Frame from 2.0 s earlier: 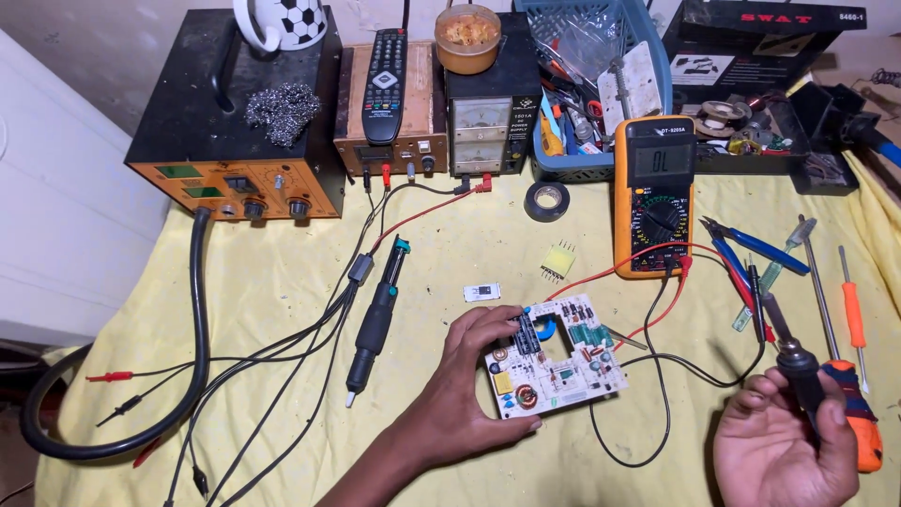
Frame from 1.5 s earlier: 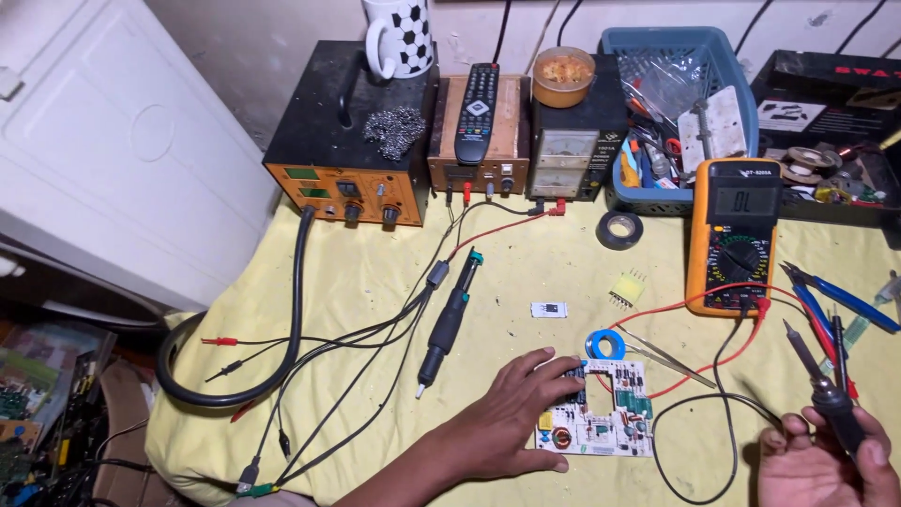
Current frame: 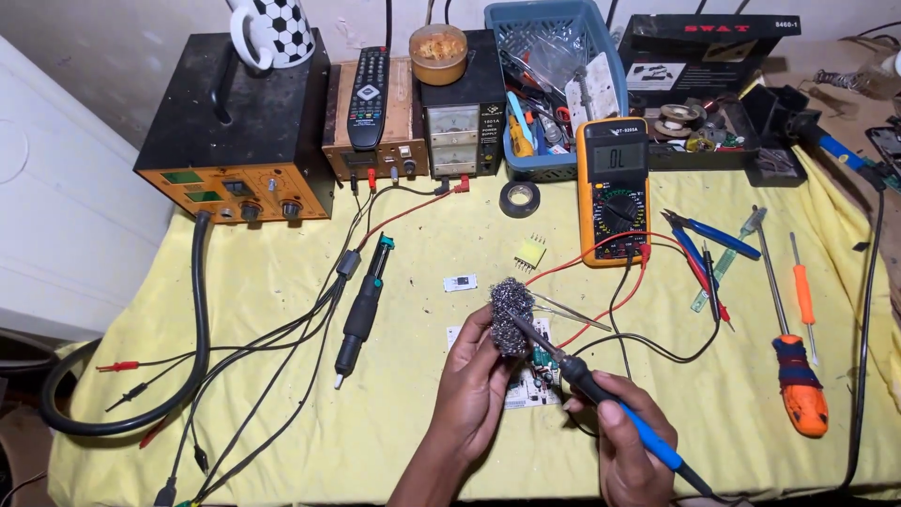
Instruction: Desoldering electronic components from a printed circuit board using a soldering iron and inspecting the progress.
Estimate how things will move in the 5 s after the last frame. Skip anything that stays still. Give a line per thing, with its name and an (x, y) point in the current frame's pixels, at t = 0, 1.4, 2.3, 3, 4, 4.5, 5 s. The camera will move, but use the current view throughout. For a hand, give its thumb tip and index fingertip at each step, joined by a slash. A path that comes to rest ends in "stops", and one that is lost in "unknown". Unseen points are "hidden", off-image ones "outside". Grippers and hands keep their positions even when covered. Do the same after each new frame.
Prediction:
blue and black soldering iron: (598, 394) (631, 400) (609, 413) (601, 417) (615, 405) (610, 416) (660, 394)
steel wool ball: (511, 315) (468, 314) (503, 339) (490, 347) (514, 345) (493, 351) (447, 323)
left hand: (508, 332)/(503, 305) (459, 310)/(454, 304) (498, 331)/(514, 317) (488, 339)/(503, 325) (507, 345)/(515, 329) (490, 343)/(501, 345) (438, 317)/(450, 309)
right hand: (606, 408)/(598, 378) (653, 396)/(623, 383) (610, 435)/(602, 405) (594, 441)/(590, 411) (631, 398)/(606, 389) (611, 421)/(602, 390) (685, 390)/(655, 381)

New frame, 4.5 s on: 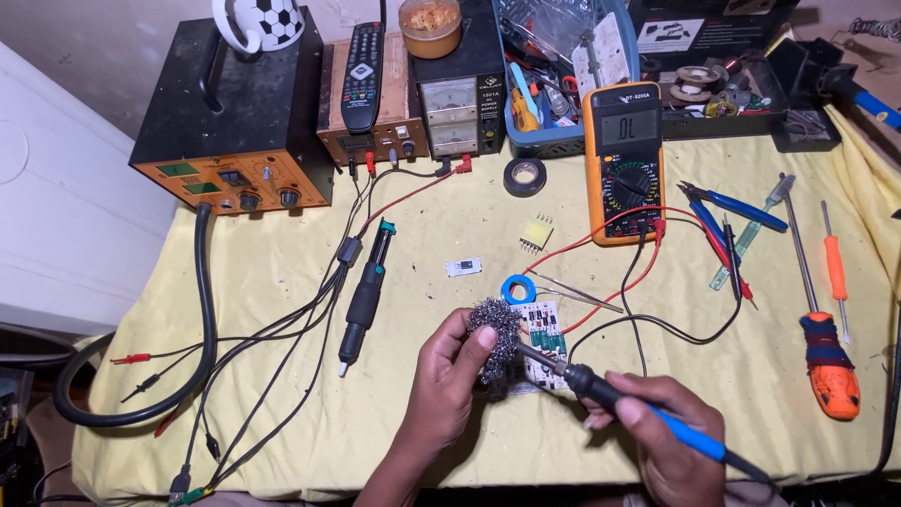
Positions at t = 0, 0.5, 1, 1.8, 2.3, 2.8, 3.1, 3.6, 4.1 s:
blue and black soldering iron: (619, 403) (673, 380) (643, 384) (667, 390) (622, 389) (741, 351) (748, 338) (753, 326) (828, 321)
steel wool ball: (494, 338) (447, 311) (521, 330) (498, 317) (505, 325) (308, 224) (229, 86) (232, 94) (235, 101)
left hand: (489, 330)/(502, 332) (436, 304)/(449, 295) (511, 337)/(527, 307) (483, 321)/(508, 296) (501, 320)/(512, 321) (303, 232)/(266, 211) (232, 102)/(219, 71) (275, 109)/(250, 72) (247, 115)/(250, 196)
right hand: (620, 408)/(611, 376) (700, 376)/(668, 366) (666, 376)/(636, 373) (685, 400)/(672, 374) (637, 389)/(615, 372) (772, 365)/(757, 349) (774, 349)/(761, 333) (772, 337)/(763, 318) (834, 329)/(849, 306)

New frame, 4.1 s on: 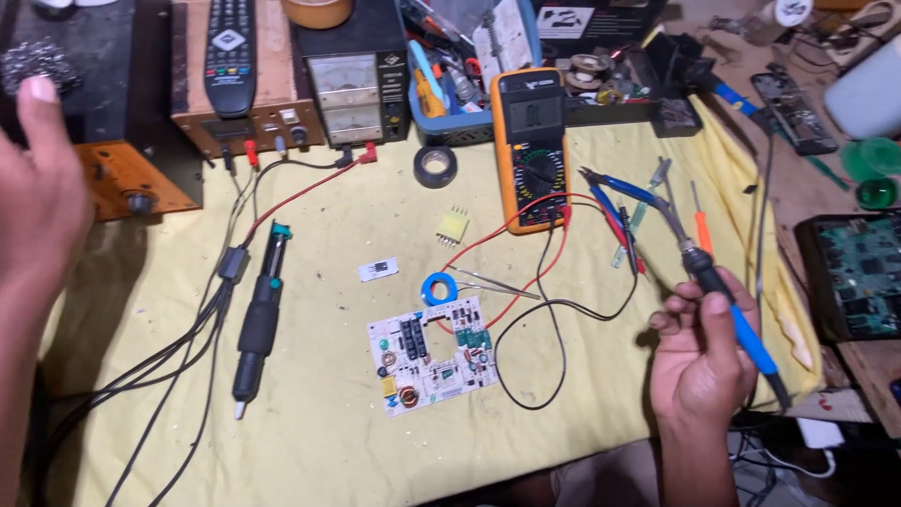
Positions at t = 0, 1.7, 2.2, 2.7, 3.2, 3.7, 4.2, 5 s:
white printed circuit board: (432, 355) (432, 355) (432, 355) (432, 355) (438, 347) (416, 338) stops
blue and black soldering iron: (714, 290) hidden hidden (700, 79) (700, 79) hidden hidden hidden
left hand: (52, 89)/(77, 201) (382, 403)/(379, 378) (382, 408)/(361, 361) (378, 402)/(377, 363) (391, 363)/(373, 316) (385, 368)/(344, 299) stops

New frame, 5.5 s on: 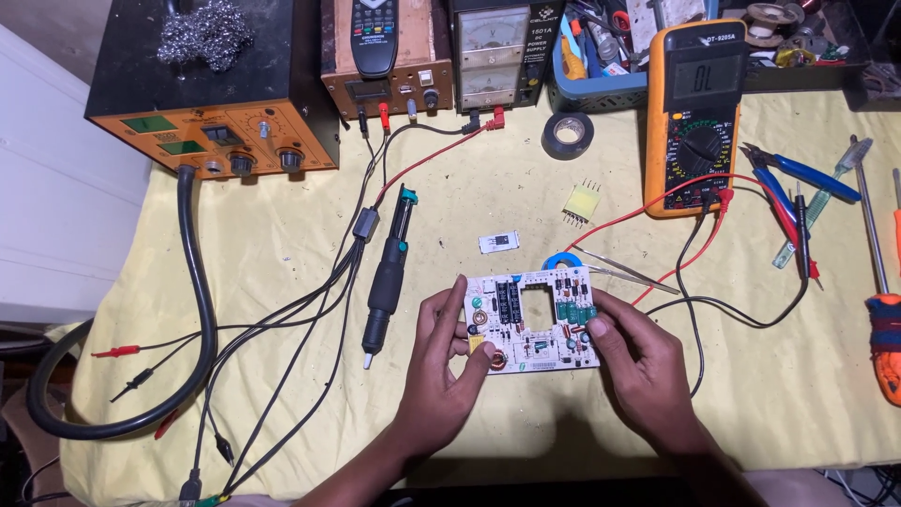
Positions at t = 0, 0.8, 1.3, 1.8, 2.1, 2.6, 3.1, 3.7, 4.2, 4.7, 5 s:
white printed circuit board: (532, 320) (530, 324) (521, 331) (521, 335) (527, 331) stops
tiny black electronic component: hidden (435, 242) (456, 242) (480, 242) (497, 242) (559, 334) (535, 344) (514, 347) (510, 342) (493, 335) (498, 340)
left hand: (487, 347)/(462, 278) (486, 345)/(467, 281) (486, 347)/(470, 282) (486, 347)/(466, 281) (485, 345)/(463, 279) (487, 348)/(466, 282) (489, 350)/(463, 279) (490, 351)/(463, 280) (489, 353)/(466, 282) (487, 342)/(500, 329) (492, 348)/(501, 337)
right hand: (596, 322)/(582, 290) (608, 277)/(594, 267) (439, 241)/(453, 246) (443, 227)/(450, 237) (507, 238)/(508, 226) (578, 340)/(572, 323) (553, 355)/(552, 336) (524, 361)/(523, 342) (522, 352)/(521, 338) (500, 339)/(501, 337) (495, 345)/(496, 343)

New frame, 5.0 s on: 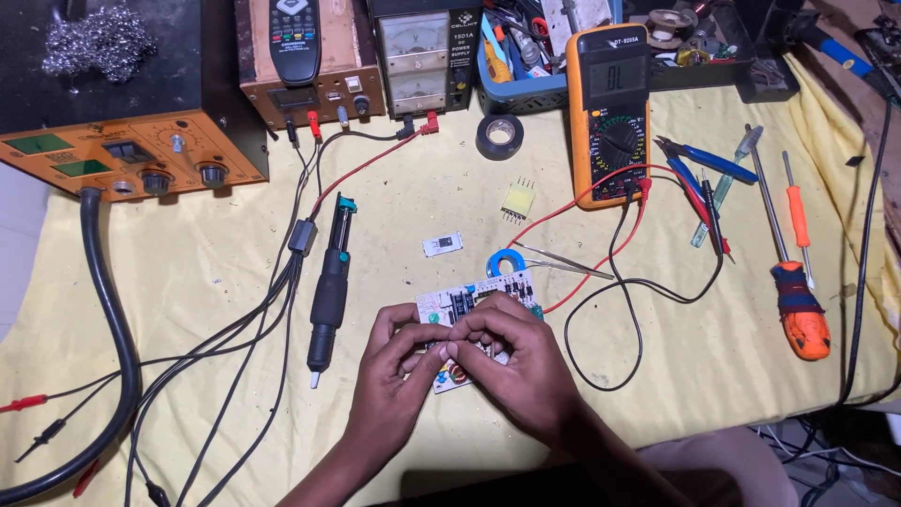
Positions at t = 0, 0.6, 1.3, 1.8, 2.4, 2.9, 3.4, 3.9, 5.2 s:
white printed circuit board: (479, 327) (487, 332) (525, 302) (528, 305) (527, 308) (527, 307) (528, 308) (529, 307) (533, 313)
metal tweezers: (567, 263) (555, 259) (521, 318) (521, 309) (533, 311) (525, 321) (525, 322) (526, 320) (537, 341)
tiny black electronic component: (450, 339) (459, 344) hidden hidden (499, 303) (497, 304) (497, 305) (498, 305) (515, 324)
left hand: (447, 349)/(455, 337) (447, 351)/(457, 343) (489, 309)/(496, 304) (496, 312)/(500, 309) (490, 310)/(496, 307) (489, 313)/(494, 308) (489, 312)/(494, 307) (491, 315)/(496, 305) (502, 334)/(477, 268)
right hand: (448, 345)/(449, 343) (566, 270)/(563, 249) (508, 313)/(501, 296) (505, 312)/(502, 302) (548, 323)/(527, 294) (539, 335)/(524, 315) (537, 335)/(521, 318) (540, 332)/(523, 319) (551, 357)/(543, 366)

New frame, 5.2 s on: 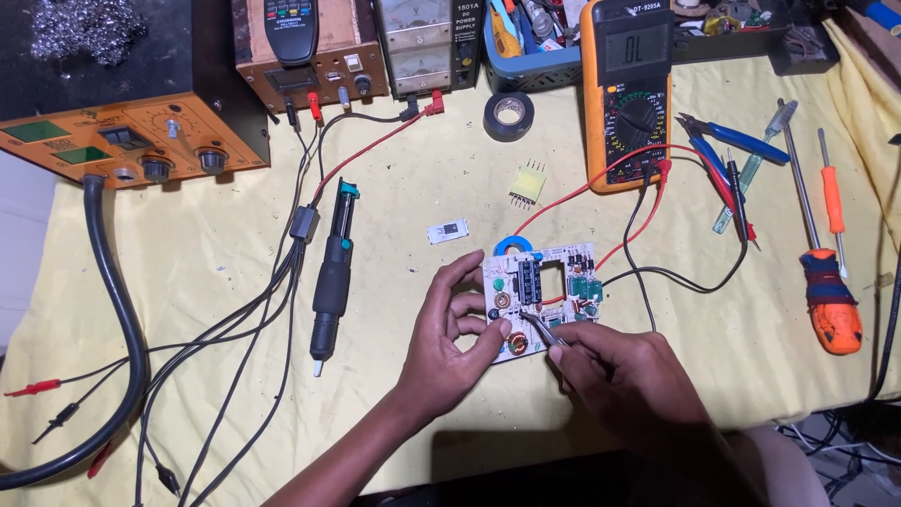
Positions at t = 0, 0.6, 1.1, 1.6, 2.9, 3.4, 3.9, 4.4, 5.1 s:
metal tweezers: (545, 332) (543, 332) (544, 333) (544, 334) (594, 283) (609, 272) (605, 274) (580, 291) (527, 324)
left hand: (507, 324)/(482, 256) (510, 328)/(483, 257) (511, 329)/(484, 258) (509, 326)/(483, 257) (491, 306)/(475, 255) (439, 273)/(448, 262) (406, 269)/(408, 275) (440, 268)/(440, 277) (483, 297)/(447, 266)
right hand: (559, 349)/(550, 357) (557, 351)/(550, 355) (556, 353)/(548, 351) (552, 353)/(544, 349) (599, 304)/(584, 288) (610, 297)/(601, 274) (606, 297)/(597, 278) (581, 317)/(575, 287) (533, 351)/(523, 324)

